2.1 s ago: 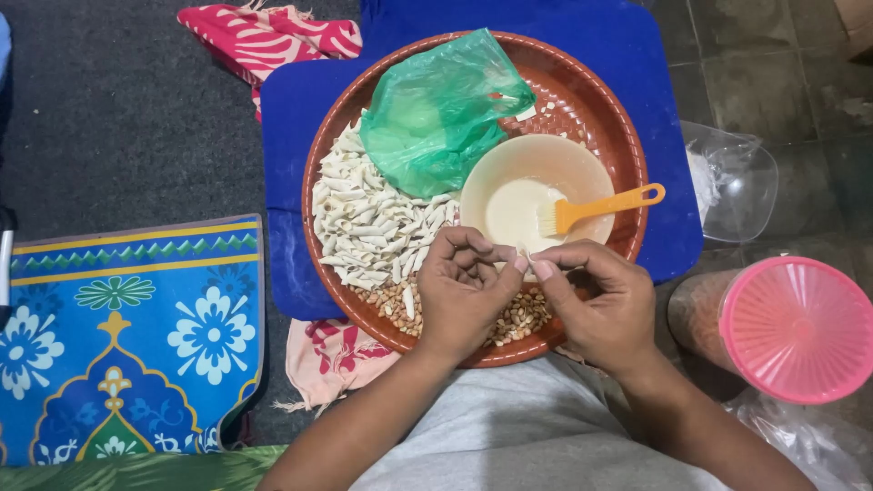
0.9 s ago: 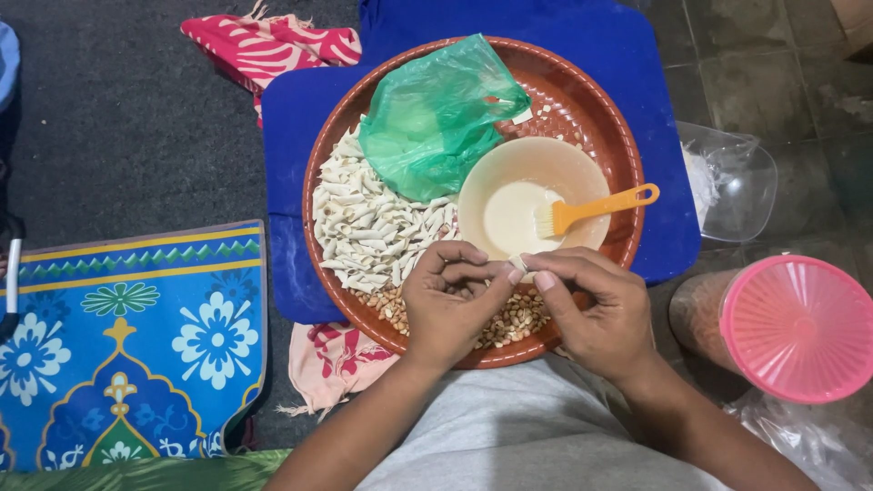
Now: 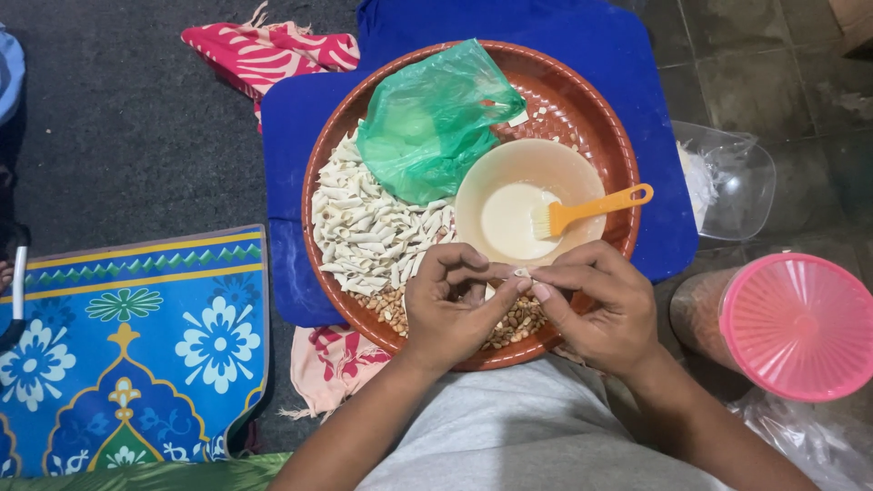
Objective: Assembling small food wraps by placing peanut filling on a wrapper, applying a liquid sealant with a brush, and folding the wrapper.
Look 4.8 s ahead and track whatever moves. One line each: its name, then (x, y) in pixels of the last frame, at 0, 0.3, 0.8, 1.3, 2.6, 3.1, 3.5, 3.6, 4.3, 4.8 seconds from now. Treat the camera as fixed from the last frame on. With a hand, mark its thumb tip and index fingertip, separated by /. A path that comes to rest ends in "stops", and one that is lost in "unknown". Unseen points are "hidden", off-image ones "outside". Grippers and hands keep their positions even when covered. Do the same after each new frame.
left hand: (527, 282)/(487, 265) (521, 288)/(482, 275) (527, 290)/(514, 279) (530, 282)/(517, 266) (362, 264)/(328, 240) (334, 256)/(325, 242) (338, 258)/(331, 234) (333, 261)/(324, 238) (413, 327)/(411, 308) (444, 302)/(446, 289)
right hand: (537, 283)/(535, 271) (535, 292)/(538, 279) (542, 290)/(541, 276) (544, 288)/(539, 271) (536, 301)/(530, 294) (535, 301)/(524, 296) (525, 306)/(517, 301) (525, 307)/(514, 302) (506, 330)/(500, 323) (503, 325)/(499, 316)

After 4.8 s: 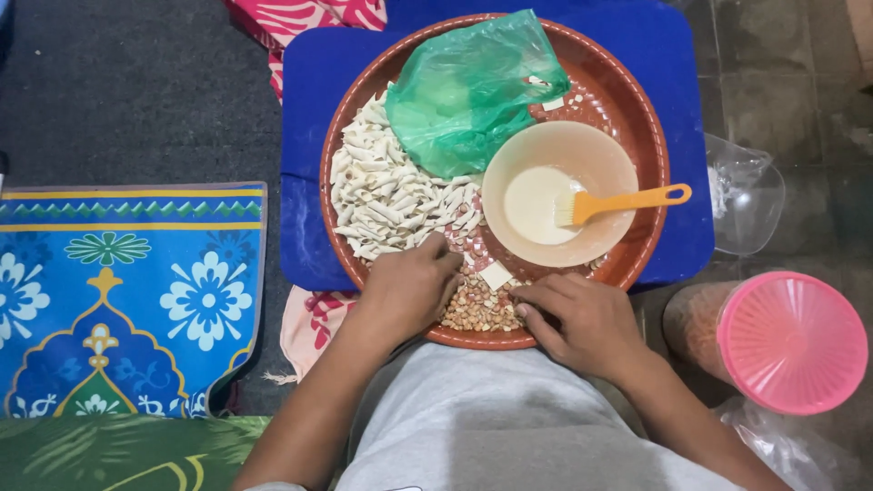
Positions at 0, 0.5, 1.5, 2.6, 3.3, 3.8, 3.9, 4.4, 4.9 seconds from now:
small white dough wrapper: (495, 276) (501, 277) (466, 254) (501, 266) (532, 247) (515, 205) (518, 201) (519, 197) (525, 194)
orange pastry brush: (621, 202) (621, 202) (621, 202) (621, 202) (621, 202) (622, 201) (619, 204) (625, 213) (643, 220)
left hand: (458, 279)/(460, 267) (492, 297)/(492, 283) (454, 256)/(456, 241) (503, 279)/(501, 262) (530, 265)/(521, 242) (521, 215)/(503, 182) (525, 209)/(504, 178) (526, 207)/(497, 173) (534, 202)/(505, 171)
right hand: (519, 308)/(516, 298) (531, 311)/(523, 300) (487, 316)/(490, 305) (516, 274)/(519, 264) (548, 266)/(546, 255) (653, 203)/(678, 170) (642, 201)/(650, 180) (639, 227)/(637, 211) (673, 233)/(661, 222)

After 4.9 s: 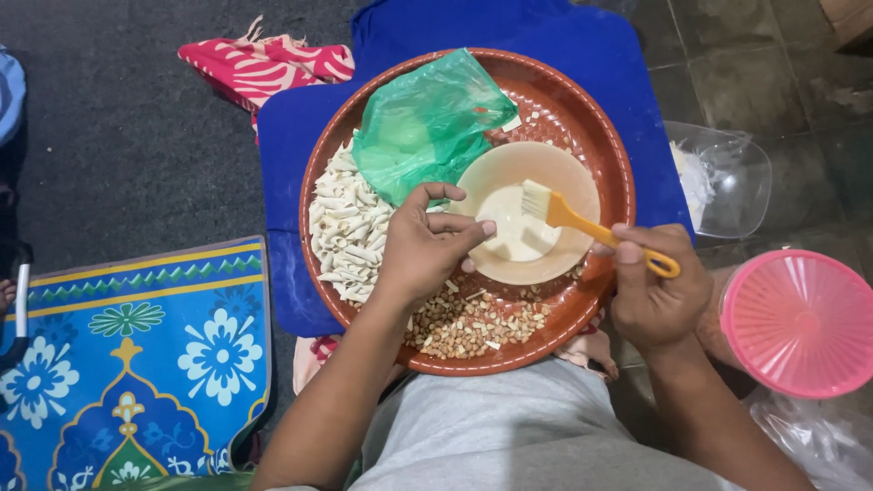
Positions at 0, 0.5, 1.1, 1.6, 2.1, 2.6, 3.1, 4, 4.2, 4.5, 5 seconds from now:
small white dough wrapper: (487, 218) (495, 219) (491, 220) (496, 224) (517, 245) (517, 247) (517, 251) (523, 247) (519, 248) stops
orange pastry brush: (596, 230) (578, 226) (603, 234) (584, 215) stops
left hand: (491, 227)/(463, 200) (501, 228)/(470, 201) (495, 229)/(464, 198) (499, 233)/(472, 199) (515, 244)/(487, 210) (511, 253)/(486, 213) (514, 266)/(492, 211) (516, 263)/(487, 209) (514, 259)/(484, 209) (515, 259)/(485, 212) (509, 253)/(474, 197)
right hand: (626, 239)/(615, 229) (620, 233)/(609, 222) (635, 235)/(626, 224) (604, 213)/(664, 169) (521, 254)/(526, 247) (523, 255)/(522, 250) (528, 253)/(527, 248) (533, 256)/(533, 242) (535, 252)/(536, 242) (529, 255)/(531, 243) (531, 256)/(524, 238)

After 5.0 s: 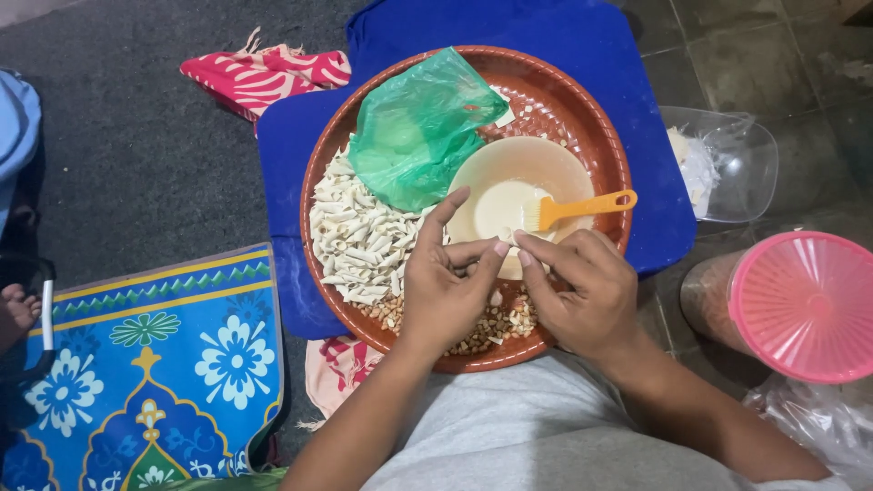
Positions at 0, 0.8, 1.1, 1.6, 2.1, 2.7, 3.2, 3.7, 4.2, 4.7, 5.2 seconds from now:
small white dough wrapper: (509, 239) (510, 251) (510, 249) (508, 251) (515, 267) (486, 259) (458, 269) (452, 287) (442, 295) hidden hidden
left hand: (504, 249)/(467, 195) (504, 254)/(456, 192) (504, 255)/(460, 199) (501, 254)/(464, 204) (504, 269)/(483, 234) (485, 270)/(444, 218) (456, 273)/(447, 233) (446, 293)/(455, 275) (435, 298)/(431, 277) (351, 280)/(323, 257) (337, 274)/(311, 257)
right hand: (525, 252)/(517, 234) (529, 264)/(521, 250) (525, 267)/(517, 251) (519, 273)/(511, 246) (525, 277)/(516, 261) (545, 285)/(545, 266) (533, 287)/(528, 274) (533, 287)/(527, 276) (528, 289)/(525, 282) stops

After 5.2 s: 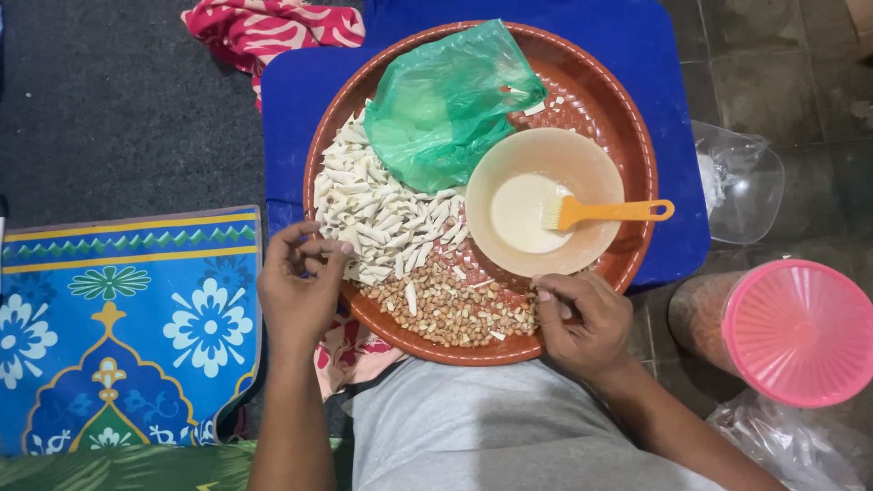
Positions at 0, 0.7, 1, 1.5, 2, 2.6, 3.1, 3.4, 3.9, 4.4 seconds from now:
left hand: (344, 248)/(318, 227) (351, 258)/(343, 249) (362, 252)/(348, 243) (358, 259)/(351, 249) (371, 264)/(369, 261) (409, 224)/(418, 224) (419, 238)/(437, 221) (400, 297)/(410, 280) (448, 306)/(452, 288) (453, 310)/(455, 297)
right hand: (544, 288)/(540, 282) (533, 292)/(525, 287) (531, 294)/(523, 289) (532, 293)/(523, 288) (511, 307)/(501, 294) (494, 326)/(492, 304) (498, 329)/(490, 306) (498, 331)/(497, 319) (496, 336)/(507, 333) (497, 337)/(500, 332)

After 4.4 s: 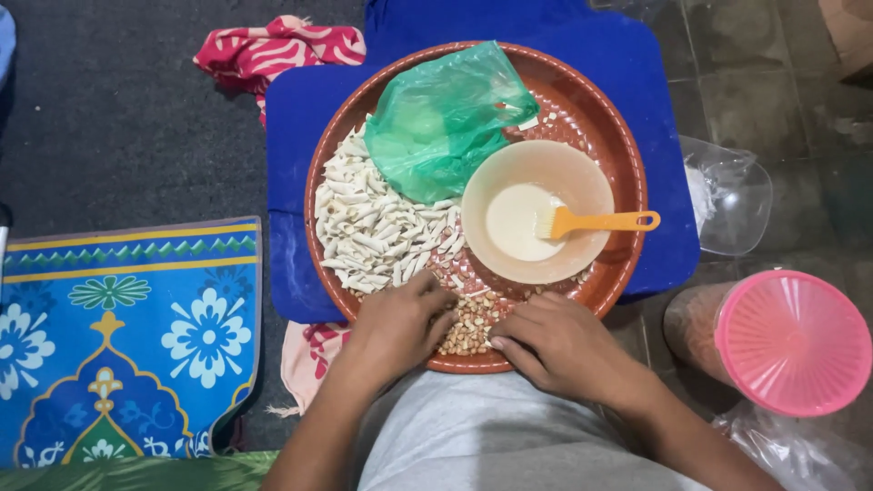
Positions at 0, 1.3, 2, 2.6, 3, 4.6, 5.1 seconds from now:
small white dough wrapper: hidden hidden hidden hidden hidden (457, 316) (408, 268)
green plastic bag: (445, 120) (413, 127) (403, 138) (402, 138) (401, 138) (436, 119) (436, 119)
left hand: (452, 317)/(454, 304) (368, 132)/(365, 144) (369, 176)/(364, 178) (350, 168)/(343, 170) (357, 162)/(348, 167) (453, 317)/(467, 287) (407, 281)/(400, 250)
right hand: (494, 343)/(497, 338) (401, 115)/(397, 134) (393, 140)/(406, 132) (378, 152)/(395, 145) (400, 142)/(423, 137) (470, 335)/(465, 326) unknown

